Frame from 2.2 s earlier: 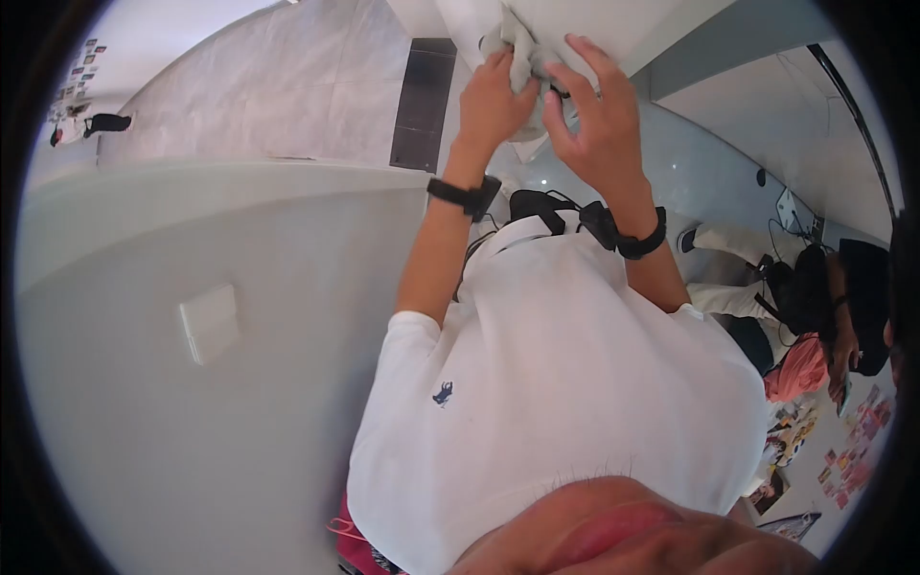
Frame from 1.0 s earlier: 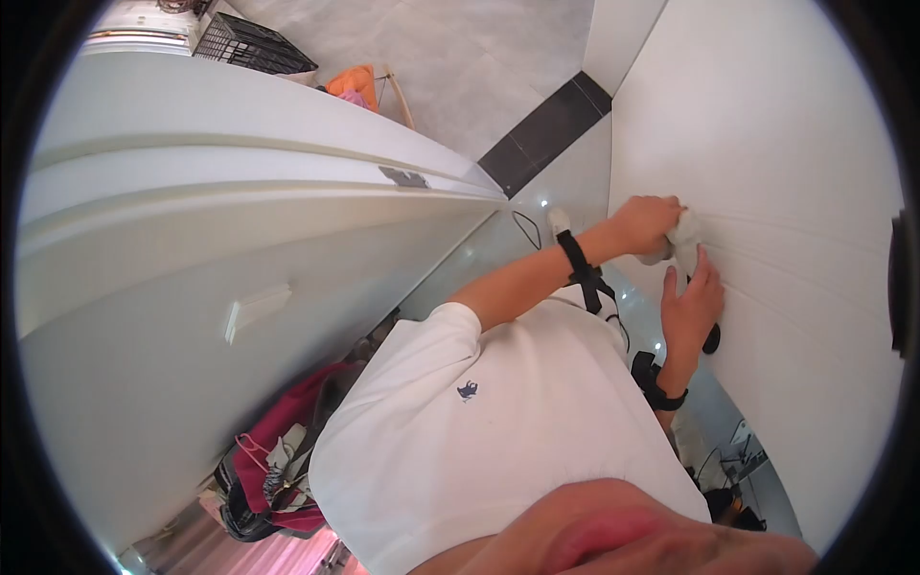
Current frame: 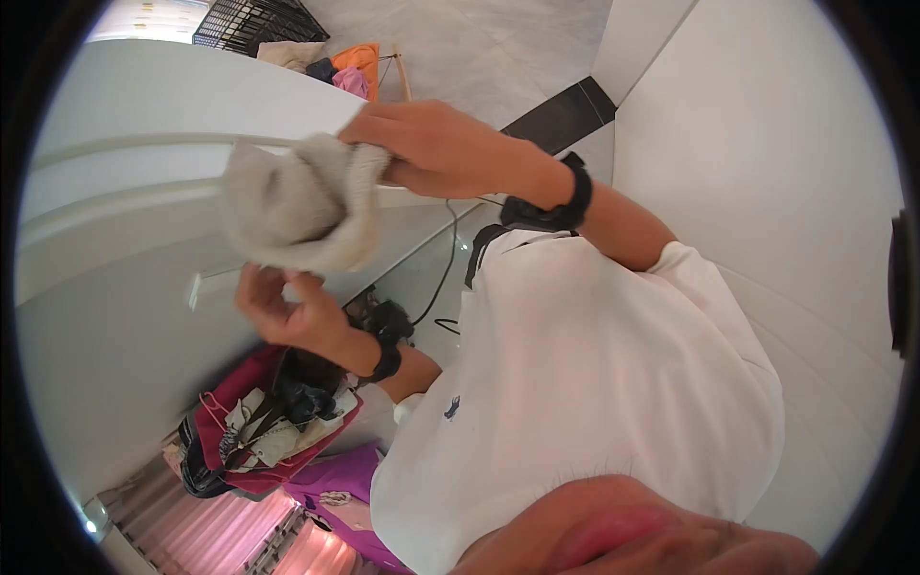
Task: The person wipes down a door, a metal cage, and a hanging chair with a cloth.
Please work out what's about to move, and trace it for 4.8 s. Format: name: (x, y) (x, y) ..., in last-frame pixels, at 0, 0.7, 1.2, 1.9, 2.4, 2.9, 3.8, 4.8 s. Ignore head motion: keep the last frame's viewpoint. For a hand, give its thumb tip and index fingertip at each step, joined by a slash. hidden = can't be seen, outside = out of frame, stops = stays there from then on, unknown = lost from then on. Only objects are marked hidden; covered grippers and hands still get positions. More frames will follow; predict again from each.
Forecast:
beige cleaning cloth: (302, 201) (348, 167) outside (747, 77) (721, 24) outside outside hidden
left hand: (285, 262)/(255, 260) (332, 208)/(296, 199) (657, 2)/outside (727, 89)/(736, 96) (728, 50)/(736, 41) outside (743, 3)/outside unknown
right hand: (386, 181)/(343, 148) (407, 147)/(384, 127) (706, 5)/(716, 0) (739, 101)/(746, 105) (774, 116)/(787, 111) (780, 119)/(784, 117) (783, 130)/(786, 127) unknown

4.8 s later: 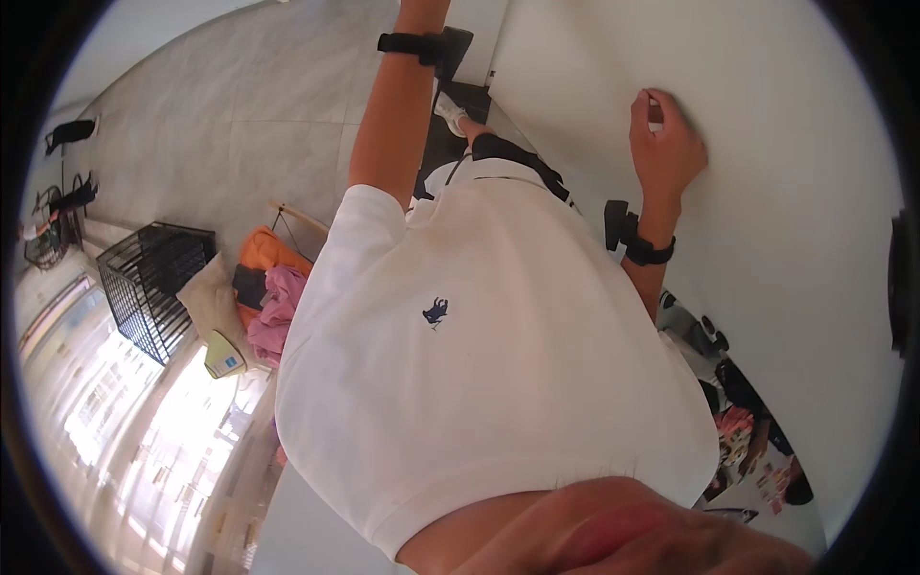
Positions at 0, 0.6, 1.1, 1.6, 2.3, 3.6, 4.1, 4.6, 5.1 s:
beige cleaning cloth: hidden hidden (398, 32) (251, 431) (375, 383) (389, 299) (234, 231) (165, 228) (160, 263)

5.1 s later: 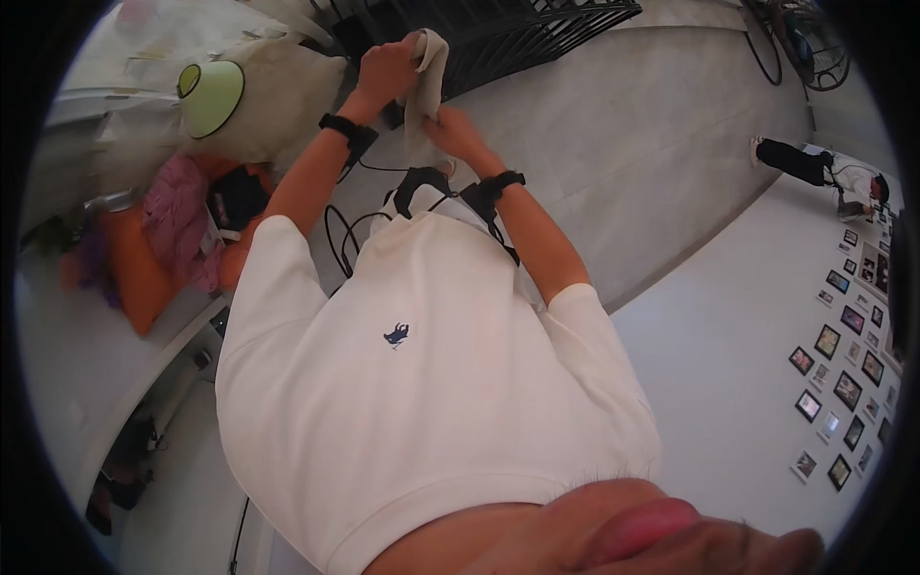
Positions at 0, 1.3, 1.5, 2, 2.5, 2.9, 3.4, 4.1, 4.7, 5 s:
beige cleaning cloth: (427, 86) (630, 3) (626, 2) outside outside outside outside (640, 12) (644, 6) (666, 19)
left hand: (416, 59)/(422, 35) (517, 37)/(506, 23) (519, 36)/(508, 24) (518, 35)/(507, 25) (515, 36)/(504, 25) (509, 31)/(487, 14) (628, 6)/outside (630, 17)/(619, 14) (632, 17)/(621, 11) (626, 15)/(615, 6)
right hand: (428, 125)/(428, 115) (639, 17)/(632, 2) (631, 12)/outside (601, 13)/(596, 6) (617, 9)/(615, 3) (634, 6)/outside outside (638, 5)/(630, 0) (646, 12)/(637, 3) (676, 32)/(669, 24)

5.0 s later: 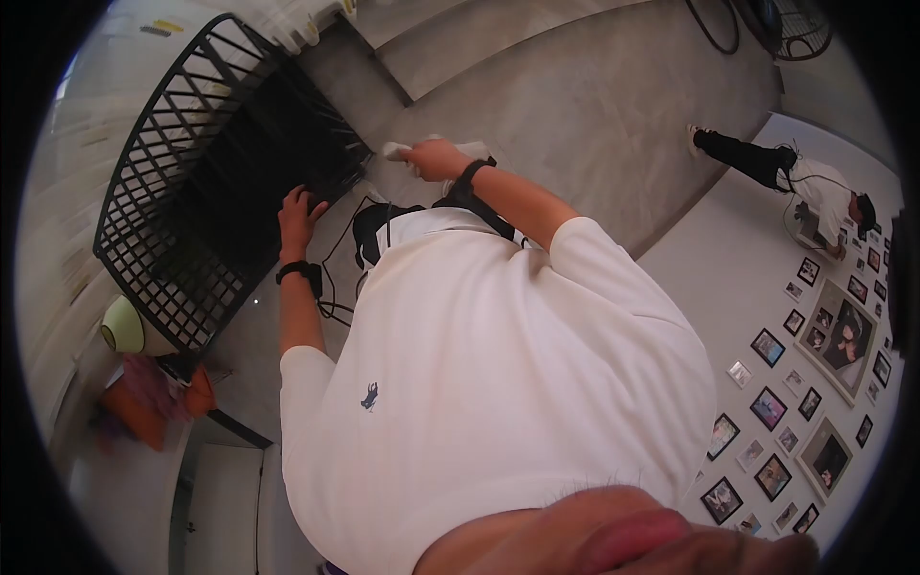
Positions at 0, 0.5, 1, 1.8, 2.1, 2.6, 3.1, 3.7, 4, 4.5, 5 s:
beige cleaning cloth: (398, 152) (572, 85) (659, 34) outside outside outside hidden hidden hidden hidden hidden
left hand: (323, 206)/(310, 197) (572, 112)/(561, 78) (648, 16)/(655, 8) outside (761, 1)/(762, 2) unknown
right hand: (417, 169)/(405, 158) (582, 80)/(575, 78) (663, 45)/(663, 47) (725, 18)/(730, 17) (740, 7)/(740, 3) outside unknown

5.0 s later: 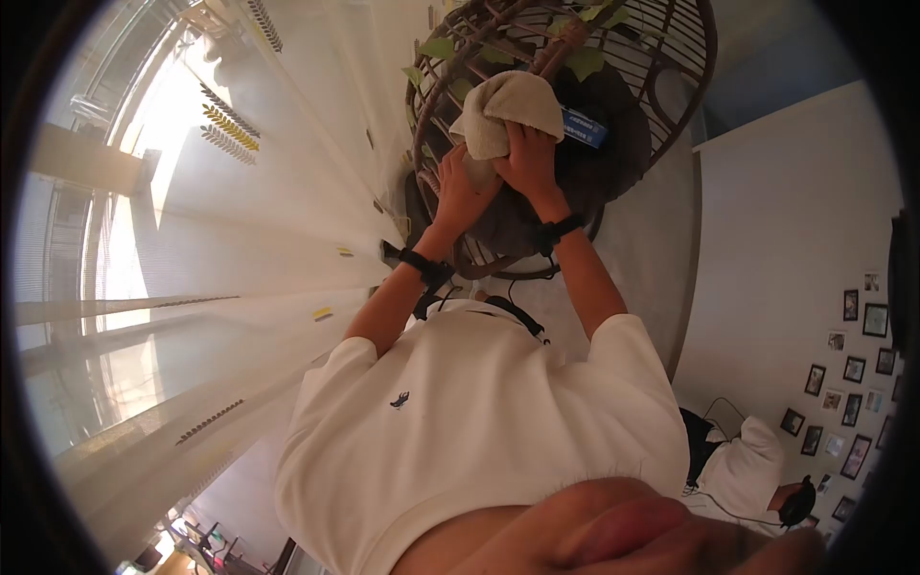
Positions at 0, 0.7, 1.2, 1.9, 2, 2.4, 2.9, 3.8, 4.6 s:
beige cleaning cloth: (506, 109) (590, 4) (540, 26) (503, 64) (505, 48) (488, 74) (509, 56) (516, 76) (493, 114)
brown wicker hanging chair: (561, 129) (595, 81) (590, 68) (586, 75) (585, 74) (580, 71) (585, 82) (601, 70) (588, 78)
artificial green leafy vine: (532, 46) (532, 46) (532, 46) (532, 46) (532, 46) (532, 46) (532, 46) (532, 46) (592, 17)
left hand: (500, 177)/(470, 142) (494, 129)/(477, 94) (469, 126)/(457, 97) (473, 131)/(460, 114) (472, 127)/(459, 112) (470, 132)/(454, 115) (465, 131)/(447, 107) (528, 127)/(510, 64) (461, 134)/(457, 125)
right hand: (497, 145)/(503, 108) outside (541, 35)/(537, 7) (505, 72)/(502, 45) (514, 56)/(516, 32) (476, 98)/(478, 75) (519, 77)/(515, 59) (523, 125)/(521, 111) (603, 44)/(602, 47)

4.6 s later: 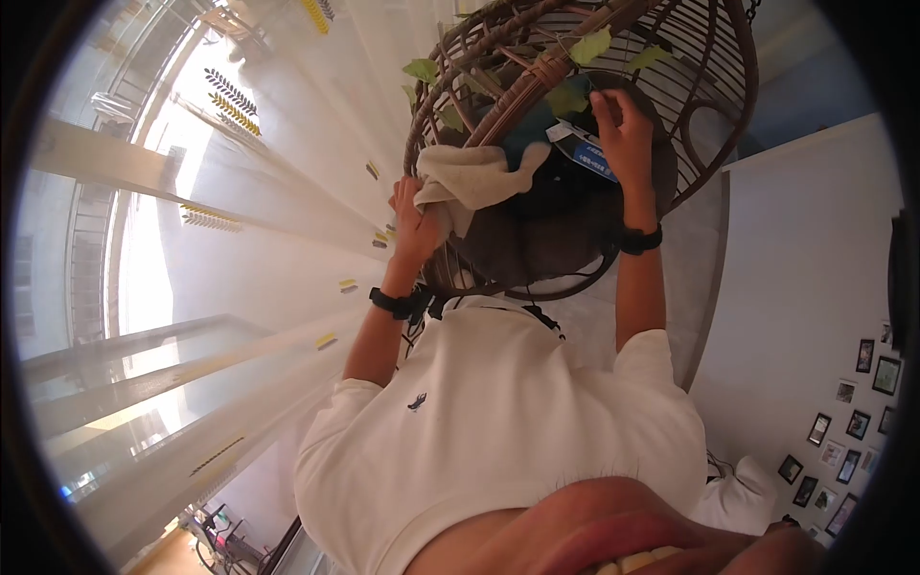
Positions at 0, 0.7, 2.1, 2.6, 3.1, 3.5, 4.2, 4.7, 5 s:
beige cleaning cloth: (467, 180) (463, 193) (476, 234) (476, 242) (479, 243) (475, 238) (479, 245) (499, 241) (395, 231)
brown wicker hanging chair: (575, 137) (577, 124) (561, 125) (562, 121) (564, 122) (565, 132) (565, 150) (565, 148) (548, 181)
artificial green leafy vine: (582, 60) (587, 51) (558, 28) (552, 78) (591, 61) (581, 104) (615, 132) (616, 121) (626, 148)
left hand: (434, 203)/(429, 193) (469, 195)/(458, 163) (478, 237)/(480, 197) (474, 240)/(471, 221) (476, 241)/(473, 223) (460, 225)/(458, 207) (475, 230)/(493, 199) (490, 241)/(496, 202) (379, 216)/(378, 195)
right hand: (592, 98)/(594, 97) (621, 85)/(622, 74) outside (624, 98)/(634, 94) (631, 107)/(646, 93) (610, 170)/(600, 155) (617, 219)/(616, 207) (582, 204)/(597, 190) (644, 207)/(640, 205)

